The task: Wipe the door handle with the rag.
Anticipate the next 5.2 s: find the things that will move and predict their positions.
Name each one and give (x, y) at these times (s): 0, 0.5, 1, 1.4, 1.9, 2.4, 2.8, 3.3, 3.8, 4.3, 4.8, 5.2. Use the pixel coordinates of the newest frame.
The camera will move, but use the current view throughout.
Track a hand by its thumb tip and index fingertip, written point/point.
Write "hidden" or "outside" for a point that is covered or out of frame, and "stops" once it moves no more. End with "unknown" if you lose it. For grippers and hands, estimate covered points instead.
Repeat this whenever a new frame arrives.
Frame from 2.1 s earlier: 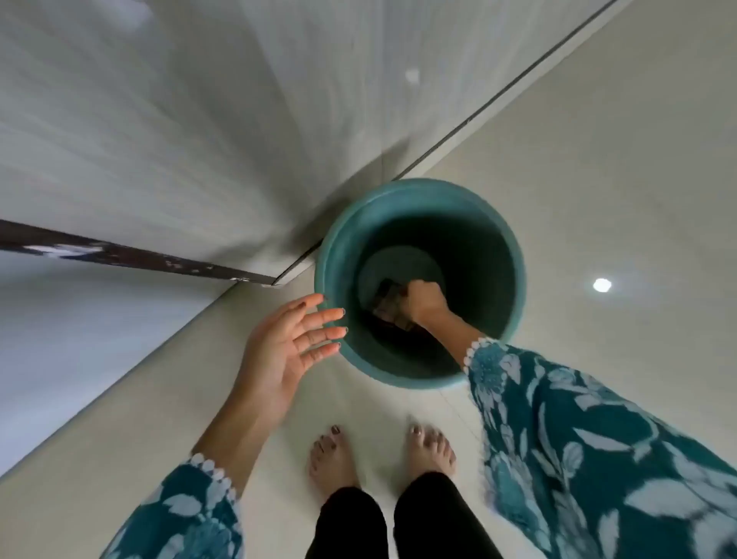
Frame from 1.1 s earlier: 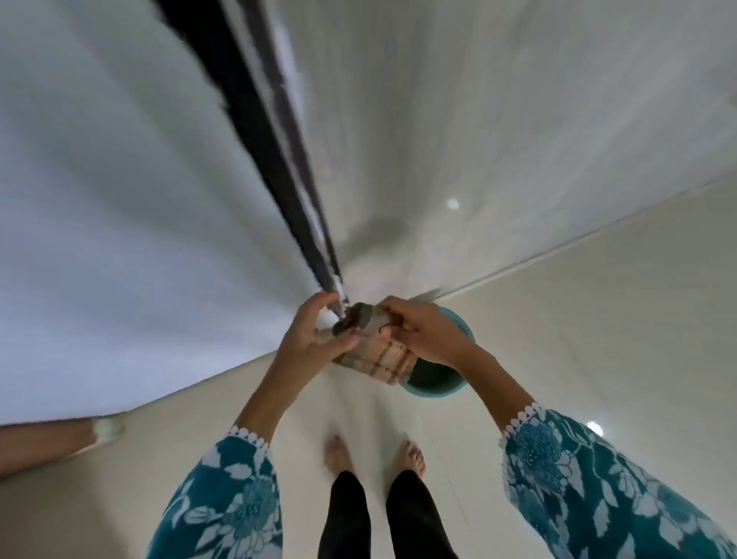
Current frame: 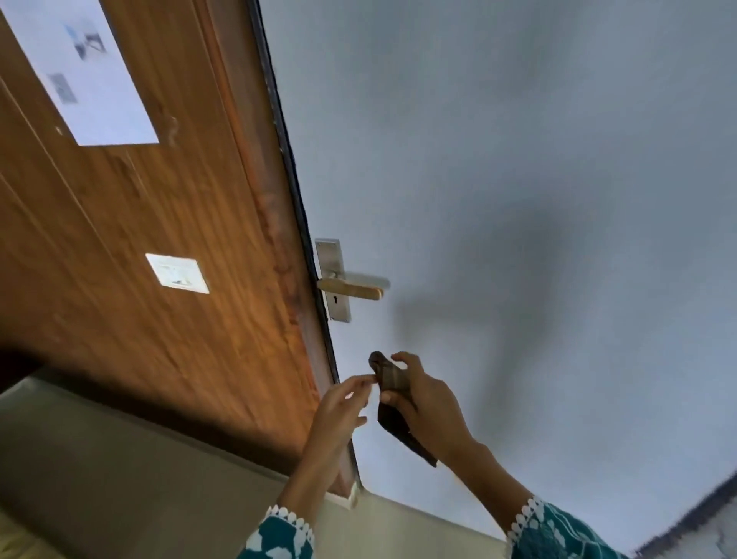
brown checked rag: (394, 403) (389, 303) (323, 265) (364, 292) (357, 299) (365, 282) (351, 279) (382, 304) (365, 328) (359, 328) (315, 320) (319, 322)
left hand: (370, 381)/(376, 377) (286, 303)/(272, 287) (284, 250)/(271, 225) (284, 254)/(269, 224) (281, 254)/(269, 227) (281, 258)/(270, 230) (282, 259)/(271, 231) stops
right hand: (378, 383)/(388, 353) (388, 301)/(381, 284) (343, 280)/(329, 267) (328, 283)/(320, 273) (324, 281)/(323, 271) (378, 297)/(369, 284) (367, 292)/(353, 280) (387, 301)/(374, 281) (374, 319)/(382, 299) (370, 316)/(379, 300) (322, 312)/(328, 290) (317, 300)/(334, 291)

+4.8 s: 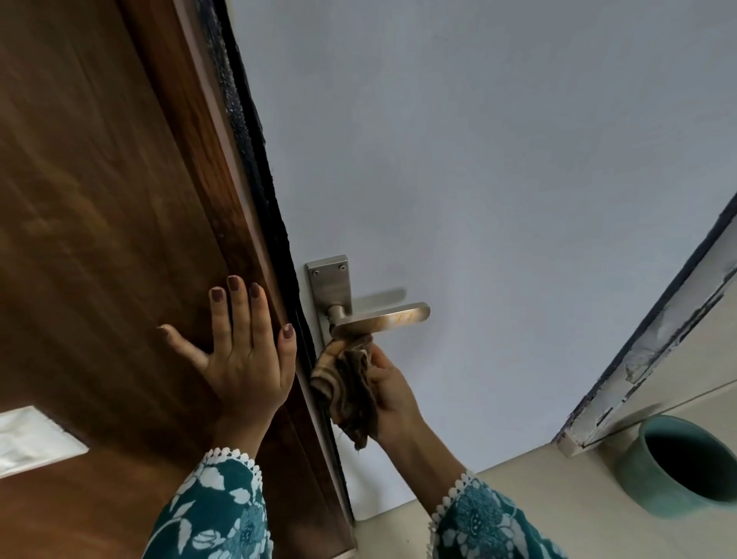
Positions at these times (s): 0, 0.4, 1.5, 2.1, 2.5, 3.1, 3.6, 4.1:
brown checked rag: (343, 387) (357, 387) (360, 379) (433, 345) (401, 381) (420, 342) (389, 344) (405, 341)
right hand: (347, 370)/(340, 336) (346, 358)/(344, 333) (359, 343)/(343, 341) (436, 326)/(430, 294) (407, 361)/(407, 334) (422, 332)/(433, 310) (390, 333)/(398, 316) (404, 330)/(413, 319)

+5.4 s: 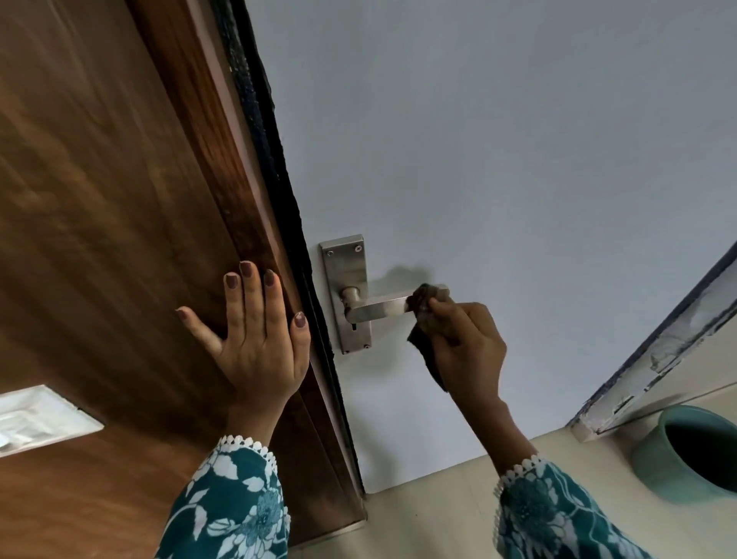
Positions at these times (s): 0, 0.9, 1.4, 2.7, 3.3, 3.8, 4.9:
brown checked rag: (425, 328) (388, 396) (421, 395) (399, 306) (430, 297) (399, 301) (398, 314)
left hand: (294, 310)/(265, 269) (290, 322)/(261, 274) (398, 420)/(392, 382) (279, 276)/(241, 227) (280, 279)/(246, 232) stops
right hand: (431, 320)/(435, 302) (382, 372)/(375, 341) (434, 379)/(409, 339) (364, 324)/(361, 285) (423, 303)/(407, 274) (361, 307)/(346, 284) (418, 302)/(424, 291)

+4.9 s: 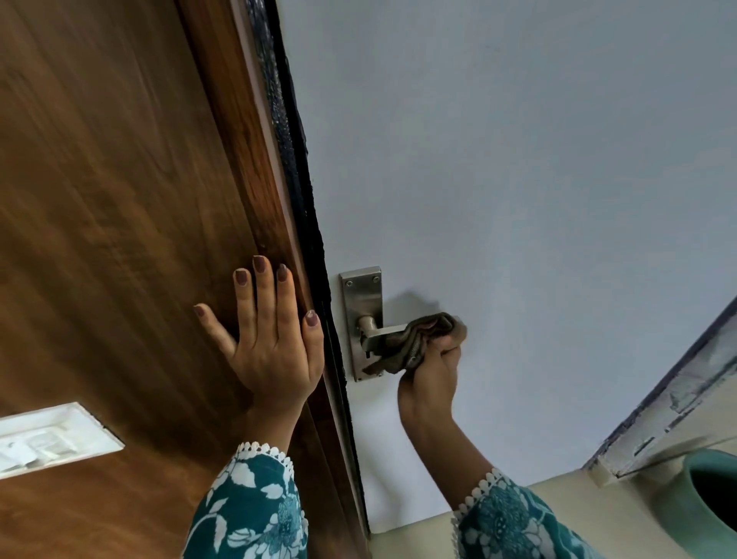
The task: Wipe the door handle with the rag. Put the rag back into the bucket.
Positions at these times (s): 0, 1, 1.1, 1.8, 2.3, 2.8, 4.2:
brown checked rag: (412, 343) (382, 343) (396, 340) (504, 347) (500, 426) outside outside
left hand: (304, 309)/(277, 265) (304, 309)/(277, 267) (304, 309)/(278, 268) (331, 324)/(298, 274) (486, 407)/(486, 414) (727, 458)/(727, 460) (733, 466)/(736, 467)
right hand: (433, 333)/(438, 321) (400, 342)/(388, 328) (415, 337)/(403, 326) (521, 324)/(503, 314) (542, 381)/(497, 389) outside outside

